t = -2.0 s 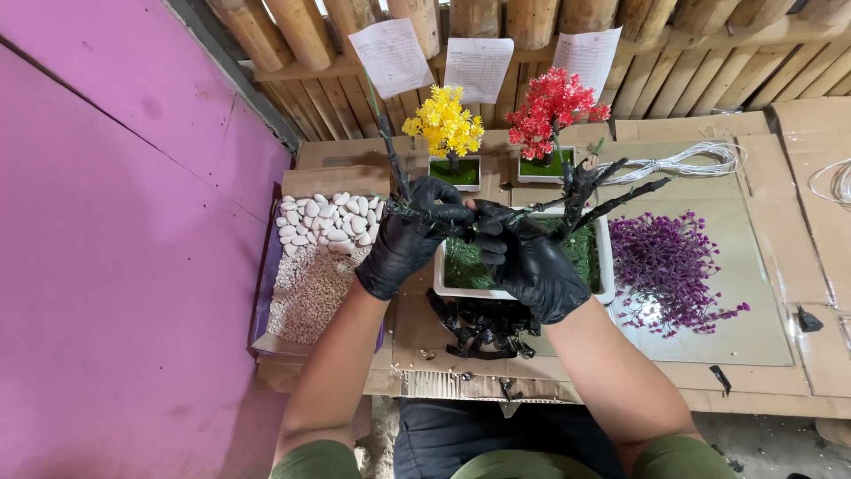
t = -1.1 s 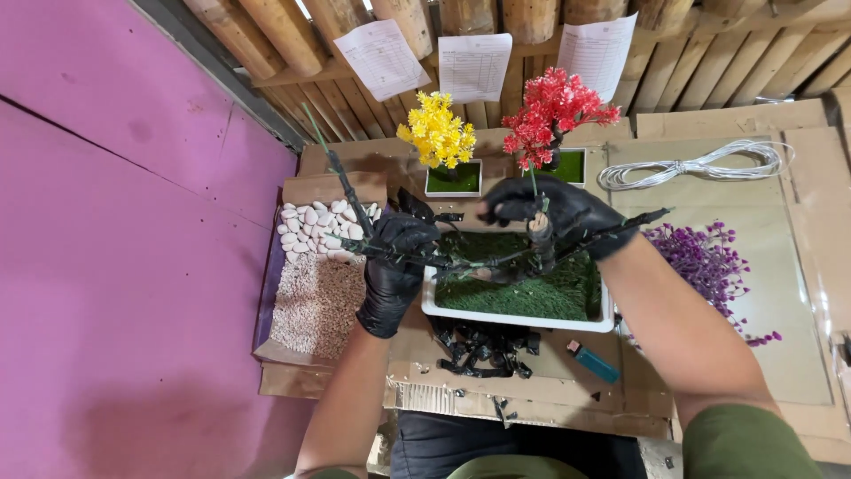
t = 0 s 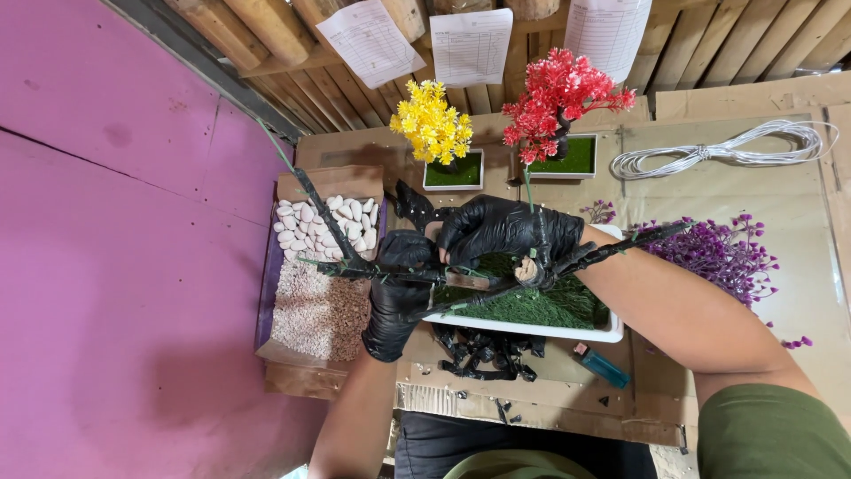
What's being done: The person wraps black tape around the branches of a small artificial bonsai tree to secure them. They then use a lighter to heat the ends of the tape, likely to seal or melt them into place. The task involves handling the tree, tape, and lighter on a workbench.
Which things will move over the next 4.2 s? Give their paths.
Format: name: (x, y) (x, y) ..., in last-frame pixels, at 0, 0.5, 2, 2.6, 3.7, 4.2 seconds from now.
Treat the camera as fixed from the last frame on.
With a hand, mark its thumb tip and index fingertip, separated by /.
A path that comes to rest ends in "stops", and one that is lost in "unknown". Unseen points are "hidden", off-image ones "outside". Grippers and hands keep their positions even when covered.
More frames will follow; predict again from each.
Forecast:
black tape strip: (443, 267) hidden (449, 286) (466, 266) (451, 259) (444, 259)
left hand: (447, 253)/(443, 238) (459, 291)/(448, 275) (422, 279)/(420, 249) (467, 249)/(458, 243) (454, 243)/(446, 239) (432, 237)/(443, 240)
right hand: (444, 258)/(437, 254) (503, 189)/(504, 168) (484, 284)/(482, 286) (484, 267)/(474, 256) (485, 242)/(461, 233) (485, 289)/(456, 275)

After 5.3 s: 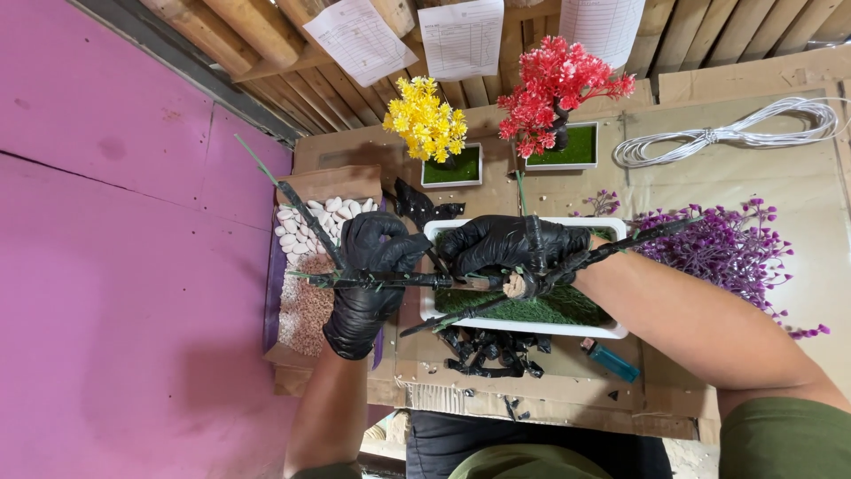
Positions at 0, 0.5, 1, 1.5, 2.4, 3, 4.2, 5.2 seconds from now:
black tape strip: (436, 261) (437, 261) hidden hidden (447, 302) (453, 286) (457, 265) (433, 313)
left hand: (426, 268)/(428, 244) (429, 275)/(425, 239) (413, 277)/(402, 257) (452, 315)/(449, 310) (434, 306)/(436, 295) (416, 286)/(428, 278) (445, 274)/(459, 248) (446, 317)/(440, 314)
right hand: (448, 266)/(433, 265) (447, 265)/(437, 263) (436, 226)/(443, 247) (659, 198)/(682, 190) (470, 304)/(470, 304) (481, 301)/(486, 297) (502, 277)/(488, 267) (436, 324)/(431, 303)

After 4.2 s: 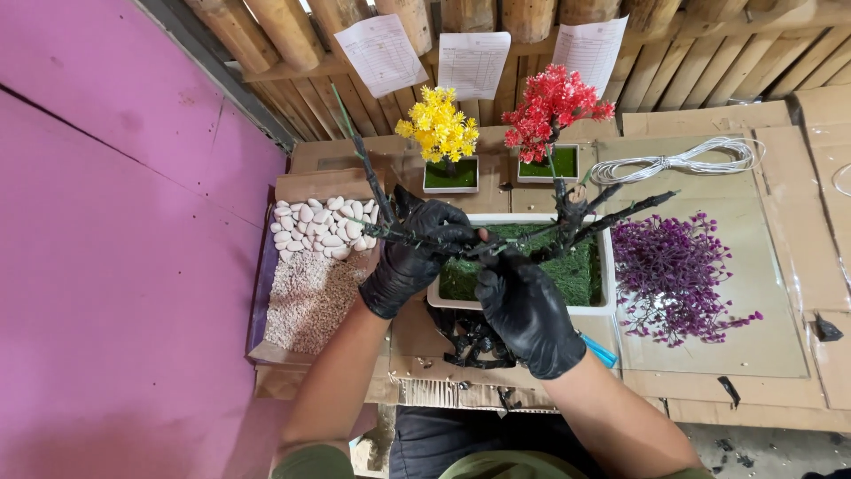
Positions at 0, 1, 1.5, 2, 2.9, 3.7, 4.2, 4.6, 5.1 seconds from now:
black tape strip: (476, 245) (456, 284) (451, 283) (465, 264) hidden (465, 245) stops
left hand: (471, 248)/(483, 226) (468, 287)/(461, 287) (440, 281)/(440, 271) (477, 262)/(465, 251) (477, 250)/(455, 244) (473, 245)/(465, 248) (475, 255)/(458, 251) (484, 266)/(450, 246) (467, 250)/(442, 246)
right hand: (511, 260)/(499, 252) (459, 294)/(454, 275) (468, 286)/(459, 282) (490, 264)/(478, 261) (529, 212)/(516, 192) (493, 249)/(471, 233) (481, 250)/(473, 246) (477, 250)/(471, 246) (487, 254)/(472, 243)

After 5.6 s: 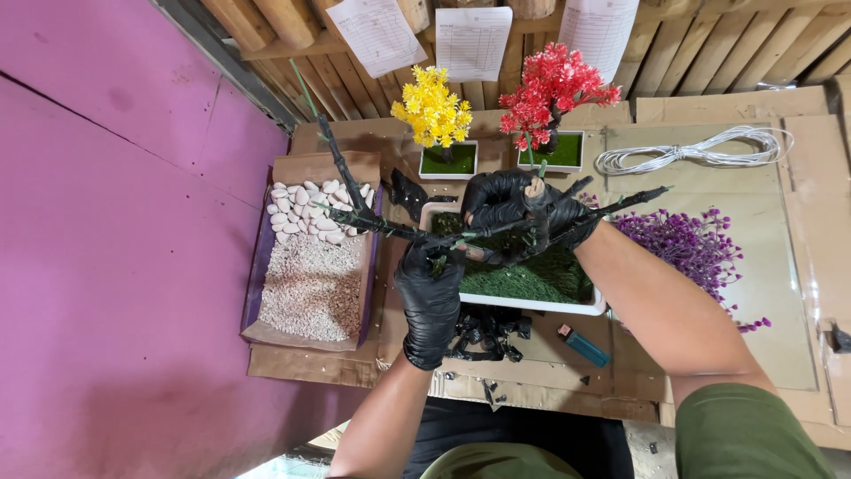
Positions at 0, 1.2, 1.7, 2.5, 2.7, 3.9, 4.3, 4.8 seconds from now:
blue lighter: (584, 346) (573, 343) (581, 330) (494, 248) (493, 244) (499, 259) stops
left hand: (472, 247)/(437, 226) (472, 244)/(457, 237) (472, 237)/(456, 233) (467, 243)/(448, 226) (468, 241)/(450, 220) (461, 250)/(451, 232) stops
right hand: (473, 196)/(463, 216) (544, 347)/(563, 329) (576, 352)/(589, 333) (427, 256)/(445, 243) (431, 251)/(445, 242) (466, 277)/(477, 262) (464, 257)/(483, 262) (467, 263)/(487, 255)

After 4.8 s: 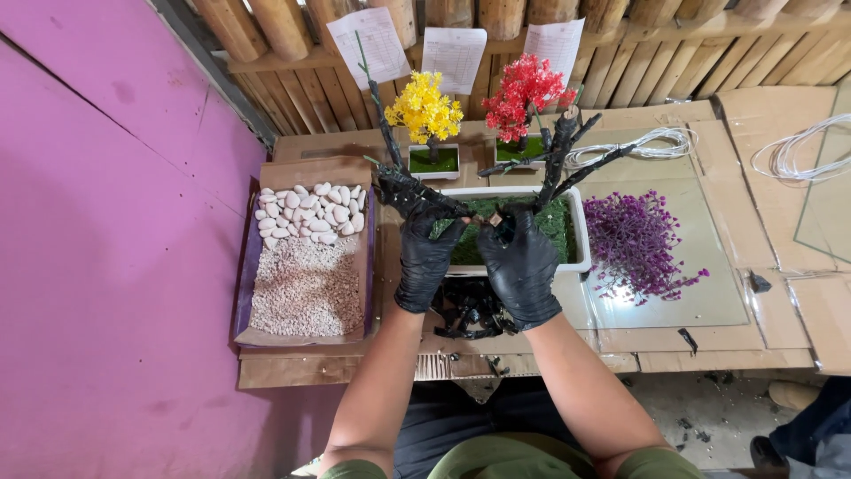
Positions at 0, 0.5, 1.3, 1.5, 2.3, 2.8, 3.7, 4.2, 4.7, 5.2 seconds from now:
blue lighter: (501, 228) (500, 228) (496, 226) (501, 232) (545, 307) (544, 323) (559, 300) (567, 306) stops
left hand: (473, 216)/(460, 206) (476, 214)/(464, 204) (473, 215)/(462, 208) (477, 213)/(465, 209) (524, 287)/(516, 261) (525, 305)/(521, 287) (465, 304)/(458, 290) (442, 317)/(447, 307) (534, 307)/(531, 294) (512, 327)/(515, 316)
right hand: (485, 224)/(503, 214) (481, 222)/(501, 218) (480, 225)/(500, 210) (478, 231)/(501, 206) (537, 328)/(535, 266) (540, 345)/(534, 293) (565, 317)/(562, 286) (492, 307)/(500, 301) (528, 292)/(532, 284) (581, 273)/(576, 267)

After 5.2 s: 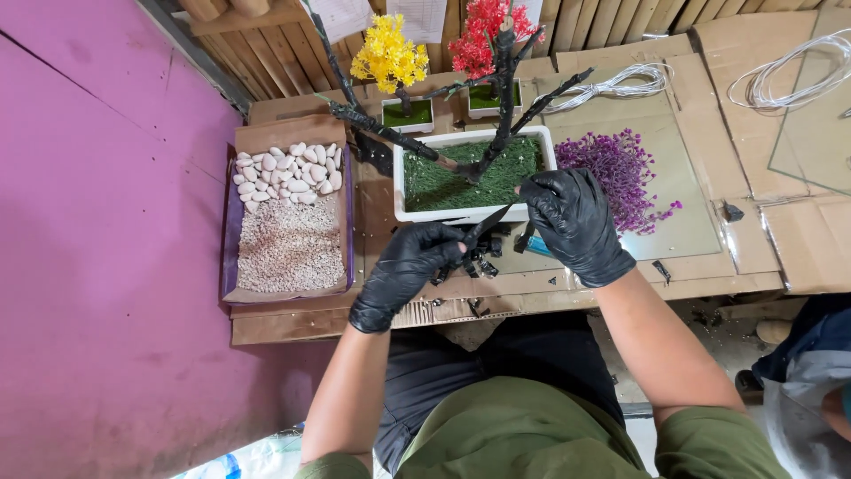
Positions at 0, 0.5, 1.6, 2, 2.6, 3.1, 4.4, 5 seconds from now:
long black tape strip: (489, 222) (489, 254) (474, 149) outside (474, 121) (452, 116) (442, 136) (441, 140)
left hand: (468, 250)/(471, 241) (492, 258)/(502, 251) (414, 172)/(417, 167) (387, 81)/(385, 68) (449, 153)/(446, 146) (436, 151)/(433, 149) (423, 154)/(422, 155) (419, 169)/(415, 166)
right hand: (529, 191)/(523, 185) (551, 183)/(493, 170) (543, 136)/(521, 126) outside (509, 68)/(493, 65) (461, 76)/(440, 87) (457, 115)/(454, 116) (464, 110)/(459, 109)

